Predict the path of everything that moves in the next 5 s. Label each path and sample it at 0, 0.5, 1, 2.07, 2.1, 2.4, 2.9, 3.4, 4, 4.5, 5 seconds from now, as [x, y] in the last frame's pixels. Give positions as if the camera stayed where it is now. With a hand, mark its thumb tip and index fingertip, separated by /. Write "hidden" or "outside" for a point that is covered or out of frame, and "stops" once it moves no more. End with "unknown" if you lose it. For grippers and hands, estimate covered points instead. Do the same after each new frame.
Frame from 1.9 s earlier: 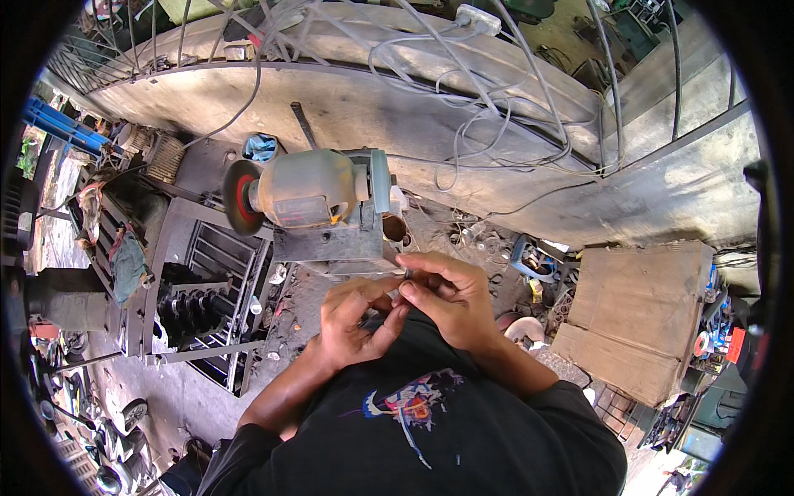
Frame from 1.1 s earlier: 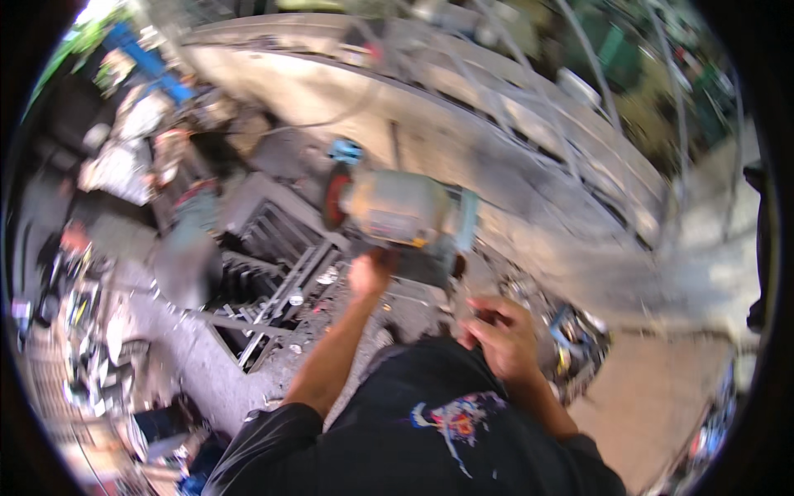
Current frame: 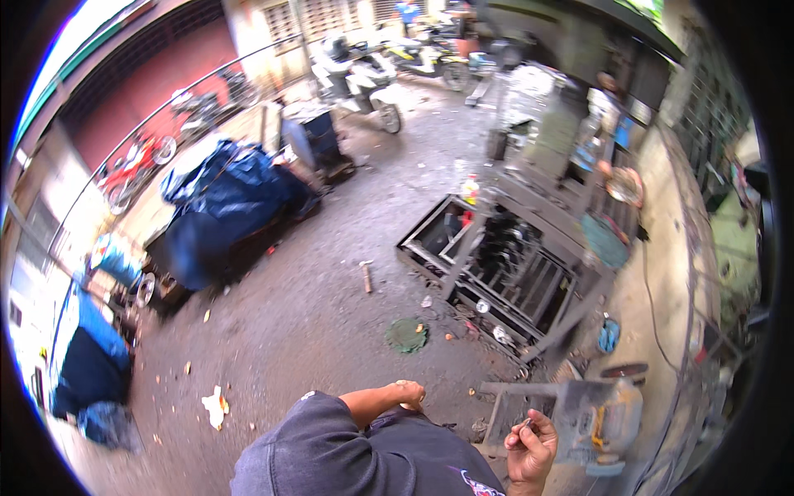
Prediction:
small metal cutting bit: [525, 423] [331, 323] [202, 289] [101, 372] [98, 376] [76, 409] [79, 431] hidden hidden hidden hidden
left hand: [424, 412]/[418, 402] [347, 396]/[342, 398] [304, 424]/[326, 440] [141, 418]/[147, 422] [143, 423]/[150, 427] [162, 460]/[162, 460] [113, 462]/[118, 465] [118, 487]/[122, 490] unknown
right hand: [525, 429]/[534, 412] [335, 324]/[330, 308] [203, 290]/[198, 288] [100, 370]/[102, 373] [97, 375]/[99, 378] [75, 408]/[77, 412] [78, 430]/[80, 433] unknown

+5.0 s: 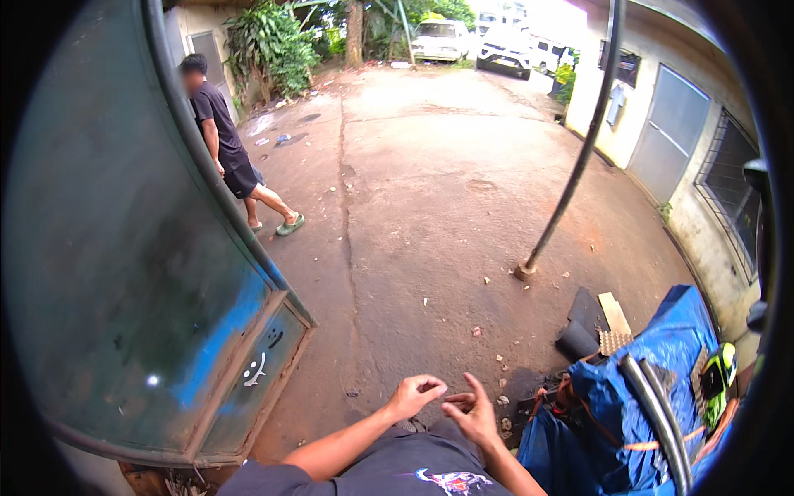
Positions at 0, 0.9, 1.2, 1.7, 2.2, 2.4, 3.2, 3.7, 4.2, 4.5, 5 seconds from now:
small metal cutting bit: [442, 388] [371, 199] [350, 160] [319, 140] [270, 149] [253, 140] [232, 125] [213, 119] [207, 119] [200, 119] [188, 121]
left hand: [442, 389]/[443, 387] [369, 198]/[371, 201] [349, 158]/[352, 163] [319, 139]/[321, 142] [270, 148]/[271, 151] [253, 139]/[254, 142] [232, 123]/[233, 126] [214, 118]/[214, 120] [207, 118]/[207, 120] [199, 118]/[200, 120] [188, 120]/[188, 122]
right hand: [444, 408]/[466, 377] [374, 198]/[376, 198] [378, 213]/[383, 215] [339, 184]/[344, 183] [290, 167]/[295, 171] [285, 165]/[289, 170] [240, 133]/[242, 134] [244, 136]/[247, 138] [242, 137]/[243, 139] [214, 125]/[216, 127] [203, 130]/[207, 133]

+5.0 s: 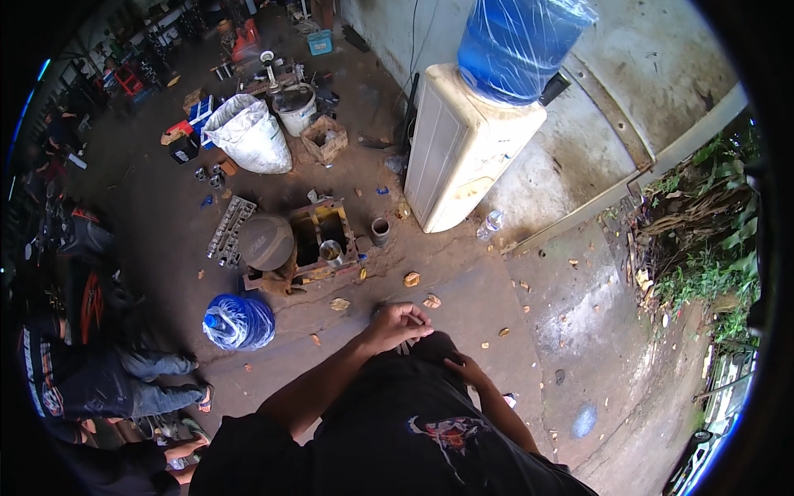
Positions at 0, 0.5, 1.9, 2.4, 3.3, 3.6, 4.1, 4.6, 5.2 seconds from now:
small metal cutting bit: [428, 326] [455, 230] [380, 175] [358, 176] [334, 115] [336, 52] [360, 29] [348, 5] outside
left hand: [428, 331]/[427, 326] [458, 232]/[453, 232] [380, 179]/[375, 177] [359, 179]/[353, 177] [335, 114]/[331, 116] [336, 51]/[333, 53] [358, 28]/[358, 31] [348, 3]/[347, 6] outside
right hand: [444, 362]/[451, 352] [472, 270]/[476, 270] [408, 194]/[412, 194] [390, 177]/[395, 177] [372, 153]/[368, 154] [379, 126]/[373, 129] [379, 101]/[380, 104] [374, 49]/[381, 52] outside

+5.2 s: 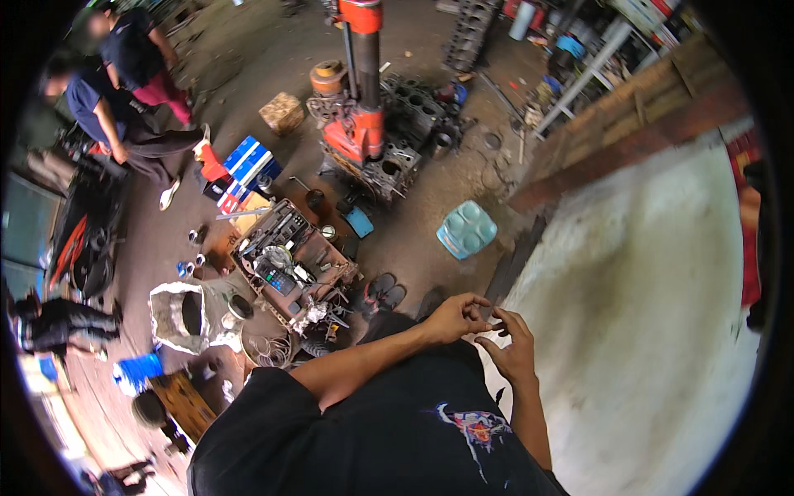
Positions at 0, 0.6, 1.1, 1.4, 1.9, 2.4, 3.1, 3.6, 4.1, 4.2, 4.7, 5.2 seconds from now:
small metal cutting bit: [489, 322] [487, 170] [438, 151] [425, 148] [468, 105] [457, 120] [448, 156] [412, 176] hidden hidden hidden [426, 188]
left hand: [487, 327]/[488, 304] [490, 172]/[476, 164] [421, 194]/[413, 200] [442, 215]/[426, 243] [464, 181]/[446, 204] [464, 200]/[455, 212] [338, 235]/[324, 248] [276, 280]/[260, 297] [277, 282]/[263, 297] [275, 281]/[260, 296] [273, 278]/[257, 293] [367, 255]/[363, 257]
right hand: [479, 342]/[495, 313] [485, 182]/[481, 165] [439, 158]/[433, 146] [430, 155]/[420, 146] [471, 110]/[464, 106] [463, 124]/[453, 123] [451, 160]/[446, 157] [418, 175]/[410, 177] [422, 186]/[411, 185] [425, 188]/[415, 186] [427, 195]/[418, 192] [431, 194]/[421, 191]

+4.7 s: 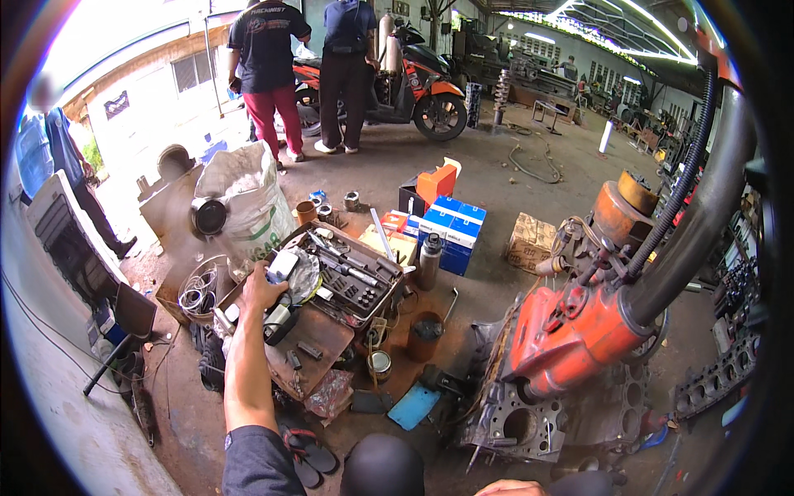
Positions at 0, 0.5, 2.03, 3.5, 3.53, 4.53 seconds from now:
small metal cutting bit: hidden outside [539, 423] [535, 406] stops
dark cylindrical tool holder: [502, 443] [502, 443] hidden [533, 418] stops
left hand: [286, 284]/[264, 263] [324, 430]/[322, 423] [482, 394]/[492, 380] [524, 426]/[531, 407] stops
right hand: outside outside [541, 438]/[537, 411] [539, 401]/[538, 396] stops

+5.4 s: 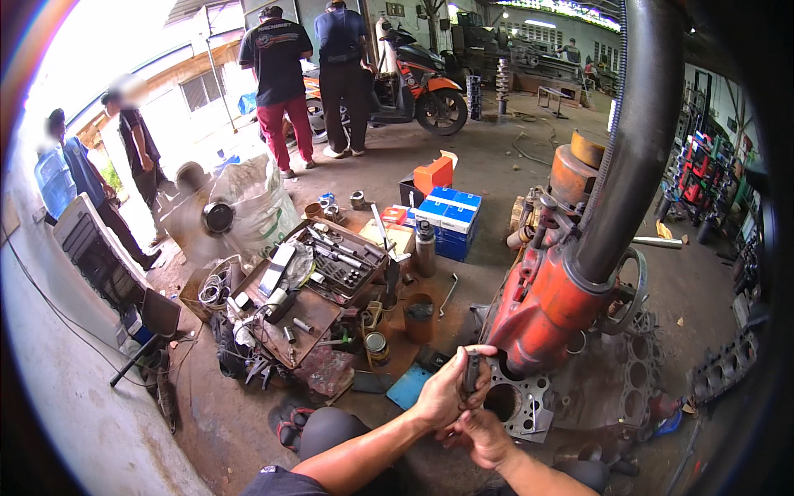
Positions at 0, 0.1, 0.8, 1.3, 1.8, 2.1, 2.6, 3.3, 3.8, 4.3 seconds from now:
dark cylindrical tool holder: [471, 373] [479, 380] [470, 376] [469, 376] [465, 371] [457, 364] [431, 359] [453, 373] [456, 381] [461, 386]
thin metal hex key: [535, 415] [535, 415] [535, 415] [534, 409] [533, 405] [534, 412] [492, 386] [491, 400] stops
left hand: [459, 349]/[492, 349] [463, 352]/[497, 360] [464, 348]/[482, 363] [467, 348]/[485, 365] [461, 342]/[479, 363] [447, 336]/[471, 351] [418, 333]/[442, 344] [450, 346]/[469, 365] [455, 355]/[473, 373] [461, 360]/[479, 379]
right hand: [463, 417]/[446, 420] [455, 424]/[436, 430] [462, 445]/[476, 439] [513, 442]/[523, 425] [528, 439]/[531, 427] [526, 437]/[534, 430] [498, 403]/[517, 402] [495, 411]/[497, 404] [487, 415]/[482, 407] [488, 415]/[486, 407]

